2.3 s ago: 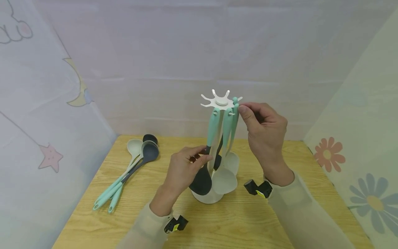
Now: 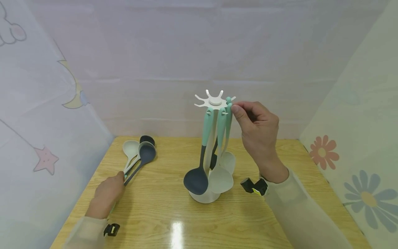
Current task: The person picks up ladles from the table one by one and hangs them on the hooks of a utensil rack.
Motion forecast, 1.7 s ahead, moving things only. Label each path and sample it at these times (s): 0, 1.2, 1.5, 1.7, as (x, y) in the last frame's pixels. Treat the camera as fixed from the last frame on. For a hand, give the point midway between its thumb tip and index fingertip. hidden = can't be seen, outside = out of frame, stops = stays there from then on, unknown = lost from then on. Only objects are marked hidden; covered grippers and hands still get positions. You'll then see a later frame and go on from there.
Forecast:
dark ladle with mint handle: (126, 180) (149, 160) (154, 154) hidden
left hand: (126, 184) (163, 159) (162, 151) unknown

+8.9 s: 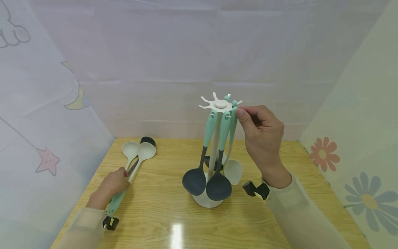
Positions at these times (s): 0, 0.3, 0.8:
left hand: (130, 180) (142, 178) unknown

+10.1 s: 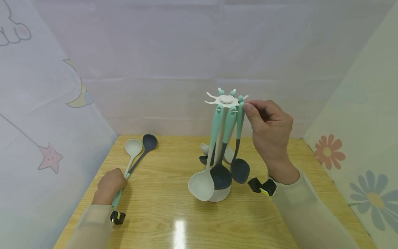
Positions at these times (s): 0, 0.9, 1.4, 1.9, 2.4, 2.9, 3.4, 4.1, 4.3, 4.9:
white ladle with mint handle: (126, 172) (137, 164) (137, 156) (135, 152) (153, 145) (185, 140) (193, 140) (198, 141) (199, 141) hidden
left hand: (123, 183) (146, 167) (144, 159) (141, 151) (162, 141) (195, 133) (204, 134) (210, 134) (211, 135) unknown

